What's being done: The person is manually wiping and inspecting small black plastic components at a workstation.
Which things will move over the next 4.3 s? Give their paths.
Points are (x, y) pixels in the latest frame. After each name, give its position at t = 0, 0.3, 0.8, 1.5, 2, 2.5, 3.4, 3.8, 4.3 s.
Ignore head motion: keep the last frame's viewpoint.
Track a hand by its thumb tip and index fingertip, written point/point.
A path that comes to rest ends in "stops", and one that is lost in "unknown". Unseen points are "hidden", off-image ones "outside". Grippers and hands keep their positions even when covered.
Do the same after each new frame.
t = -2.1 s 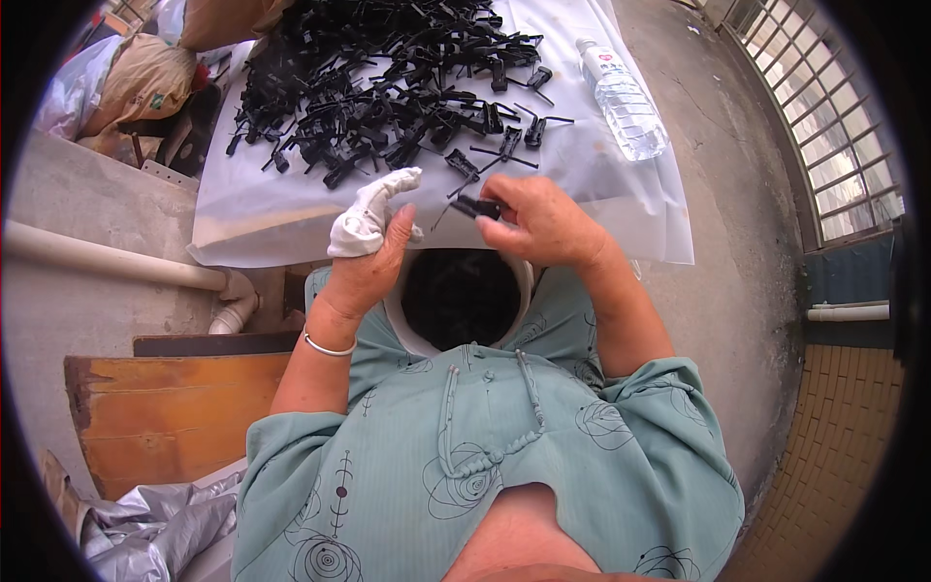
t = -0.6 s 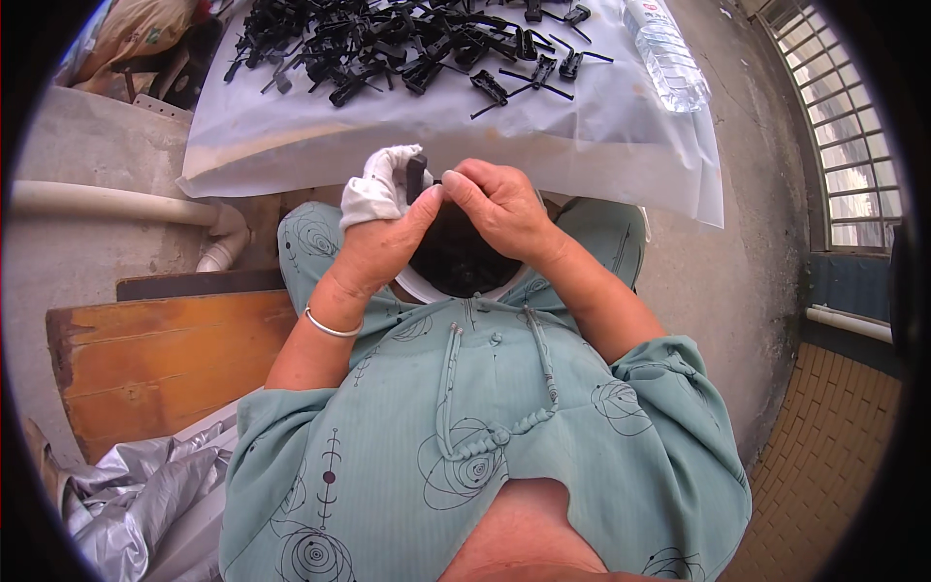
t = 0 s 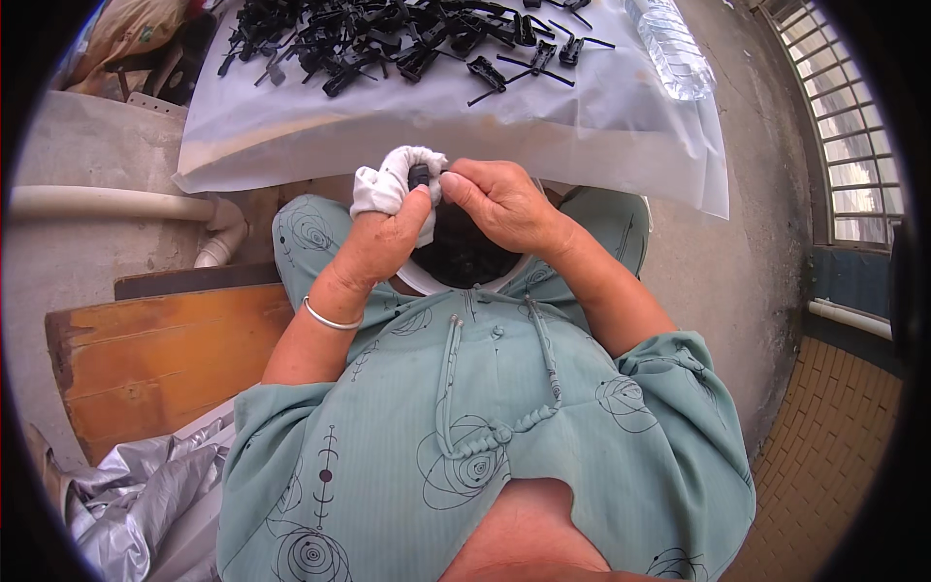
small black plastic component: hidden hidden hidden (415, 208) (428, 186) (423, 198) (446, 169) hidden hidden
small black plastic component: (486, 73) (486, 73) (486, 73) (486, 73) (486, 73) (486, 73) (486, 73) (489, 68) (457, 124)
left hand: (428, 188)/(438, 166) (435, 188)/(439, 167) (397, 200)/(398, 184) (400, 196)/(414, 184) (420, 208)/(422, 174) (430, 213)/(421, 174) (447, 177)/(451, 145) (444, 144)/(438, 111) (458, 134)/(461, 108)
right hand: (444, 181)/(451, 189) (435, 180)/(438, 194) (499, 245)/(502, 243) (433, 244)/(442, 235) (426, 186)/(443, 192) (433, 200)/(442, 216) (459, 162)/(468, 174) (519, 96)/(519, 91) (476, 130)/(489, 124)

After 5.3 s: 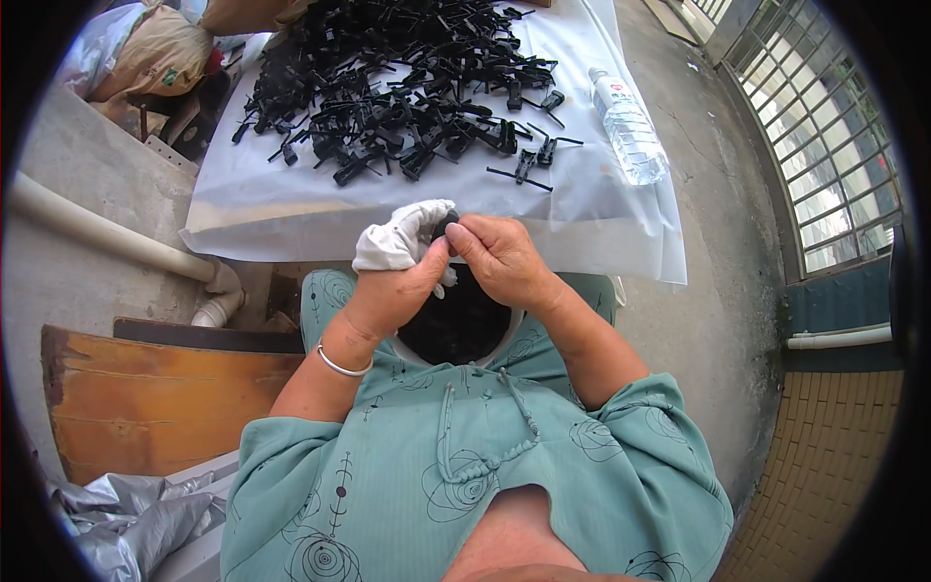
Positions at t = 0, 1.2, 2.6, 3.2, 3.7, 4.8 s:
small black plastic component: (524, 166) (524, 166) (466, 230) (440, 214) (466, 230) hidden
small black plastic component: (547, 151) (547, 151) (547, 151) (547, 151) (547, 151) (484, 247)
left hand: (446, 243)/(447, 212) (449, 248)/(458, 226) (465, 238)/(467, 213) (448, 223)/(453, 199) (463, 244)/(472, 221) (469, 253)/(480, 229)
right hand: (450, 230)/(458, 246) (457, 243)/(465, 252) (473, 230)/(474, 249) (476, 243)/(481, 235) (465, 237)/(470, 252) (480, 256)/(487, 227)

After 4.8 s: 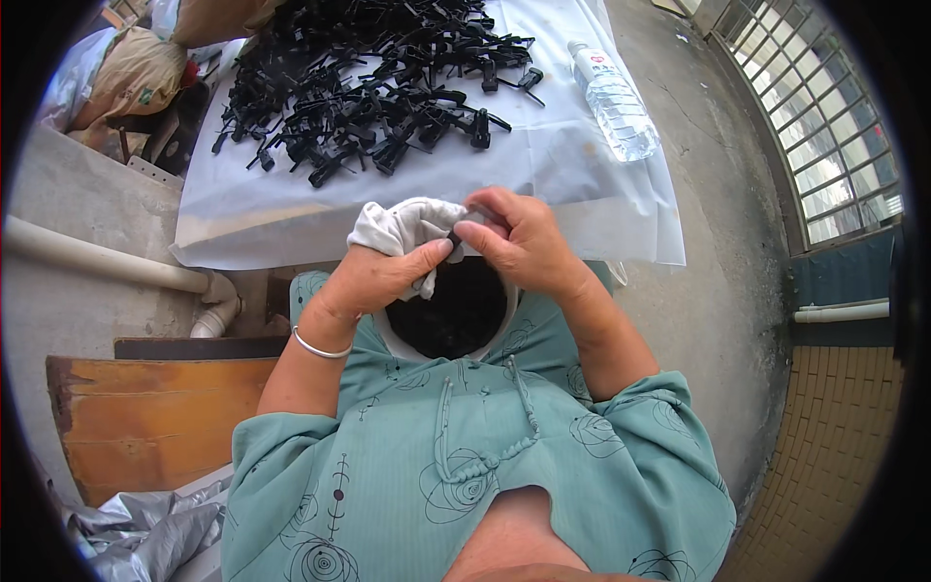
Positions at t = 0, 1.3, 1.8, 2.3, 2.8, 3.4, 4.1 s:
small black plastic component: (457, 242) (407, 215) (418, 227) (417, 235) hidden hidden hidden
small black plastic component: (480, 128) (480, 128) (480, 128) (480, 128) (439, 225) (429, 235) (393, 218)
left hand: (446, 247)/(456, 220) (417, 224)/(415, 195) (424, 236)/(432, 213) (424, 249)/(427, 220) (418, 226)/(432, 201) (426, 234)/(432, 211) (414, 226)/(405, 196)
right hand: (457, 249)/(464, 218) (450, 240)/(450, 232) (434, 234)/(442, 241) (436, 218)/(448, 230) (466, 229)/(475, 211) (429, 223)/(445, 219) (429, 228)/(432, 235)

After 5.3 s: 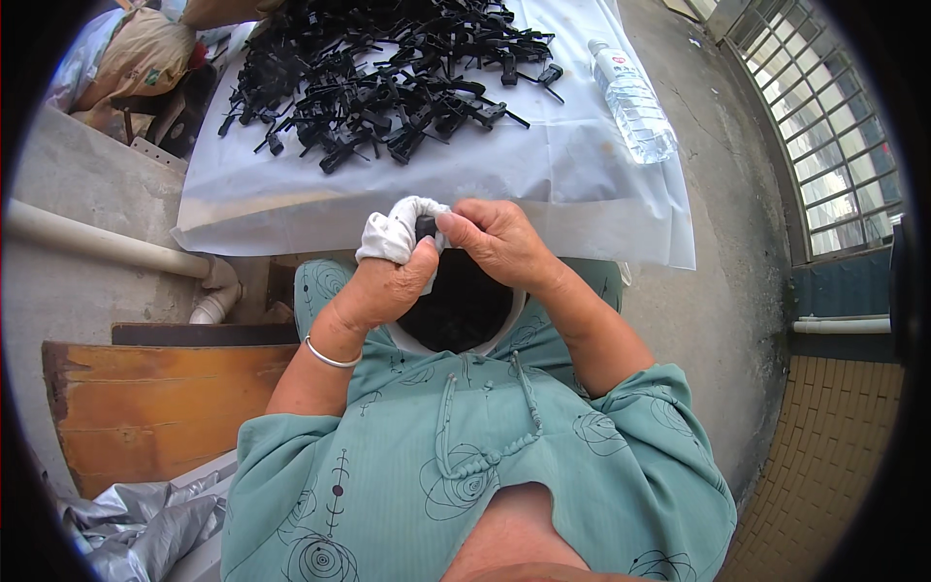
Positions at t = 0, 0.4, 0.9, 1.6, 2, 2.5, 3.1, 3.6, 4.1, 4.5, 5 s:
small black plastic component: hidden hidden hidden (431, 214) (428, 213) (404, 207) (408, 217) hidden hidden hidden hidden
small black plastic component: hidden hidden hidden (399, 139) (399, 139) (399, 139) (399, 139) (399, 139) (447, 244) (413, 206) (422, 209)
left hand: (431, 240)/(440, 219) (428, 236)/(433, 211) (420, 232)/(414, 201) (432, 227)/(436, 202) (428, 226)/(427, 197) (411, 212)/(414, 183) (417, 228)/(426, 200) (417, 237)/(418, 205) (437, 252)/(458, 221) (426, 216)/(418, 194) (421, 225)/(422, 196)
right hand: (438, 220)/(453, 237) (426, 226)/(434, 242) (456, 138)/(473, 143) (440, 199)/(459, 210) (431, 213)/(442, 232) (449, 226)/(450, 216) (432, 224)/(439, 231) (438, 175)/(456, 175) (479, 215)/(492, 221) (449, 243)/(460, 221) (432, 210)/(446, 218)

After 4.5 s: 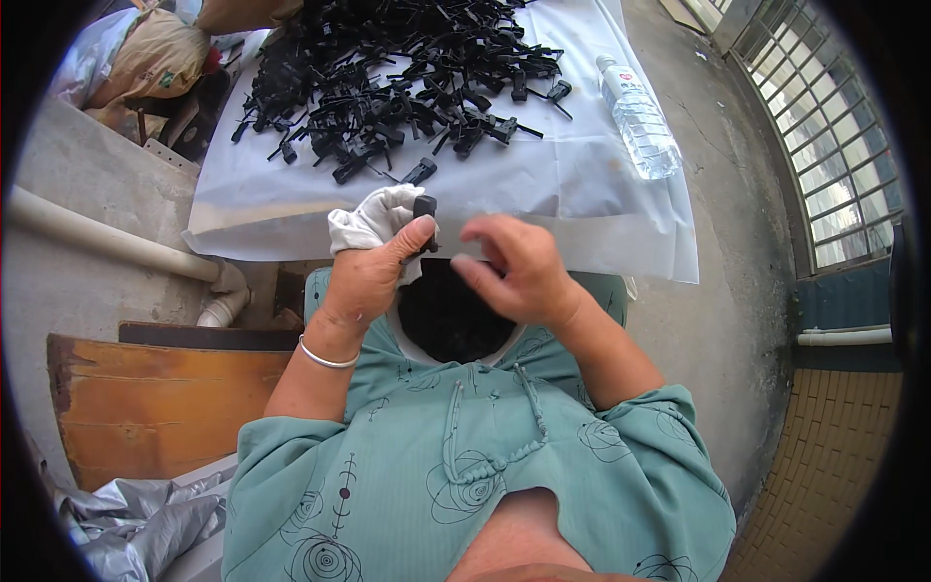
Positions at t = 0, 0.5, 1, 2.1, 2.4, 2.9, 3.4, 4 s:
small black plastic component: (425, 218) (433, 221) (430, 227) (422, 250) hidden hidden hidden hidden
small black plastic component: (419, 173) (419, 173) (419, 173) (419, 173) (414, 173) (430, 216) (428, 228) (414, 216)
left hand: (437, 228)/(429, 206) (432, 237)/(434, 208) (435, 237)/(429, 204) (426, 259)/(426, 226) (398, 234)/(408, 222) (427, 234)/(429, 206) (431, 240)/(432, 210) (428, 225)/(431, 197)
right hand: (459, 255)/(470, 234) (443, 222)/(456, 230) (443, 230)/(451, 240) (430, 241)/(445, 250) (428, 205)/(440, 200) (430, 230)/(450, 222) (436, 233)/(436, 251) (465, 237)/(465, 225)

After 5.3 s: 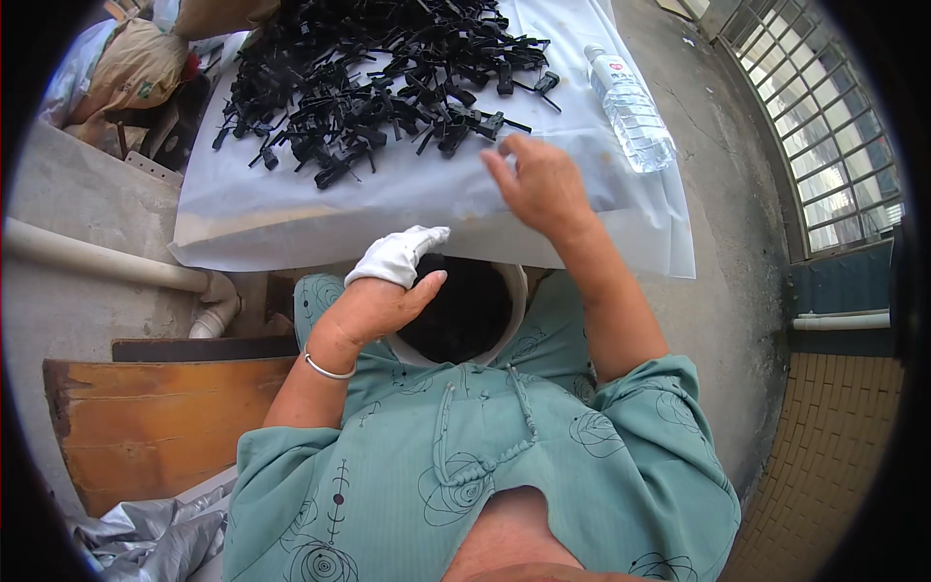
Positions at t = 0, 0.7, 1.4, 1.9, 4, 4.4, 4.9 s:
small black plastic component: (489, 127) (409, 232) (413, 234) (416, 235) (415, 238) hidden hidden
small black plastic component: hidden (428, 147) (428, 147) (428, 147) (428, 147) (428, 147) (423, 220)
left hand: (434, 266)/(441, 232) (434, 223)/(418, 204) (437, 240)/(431, 231) (417, 241)/(410, 214) (421, 251)/(426, 226) (422, 248)/(413, 210) (426, 227)/(417, 197)
right hand: (485, 161)/(499, 167) (431, 274)/(451, 260) (418, 294)/(422, 281) (420, 268)/(434, 262) (426, 237)/(437, 249) (450, 175)/(469, 179) (474, 229)/(479, 241)

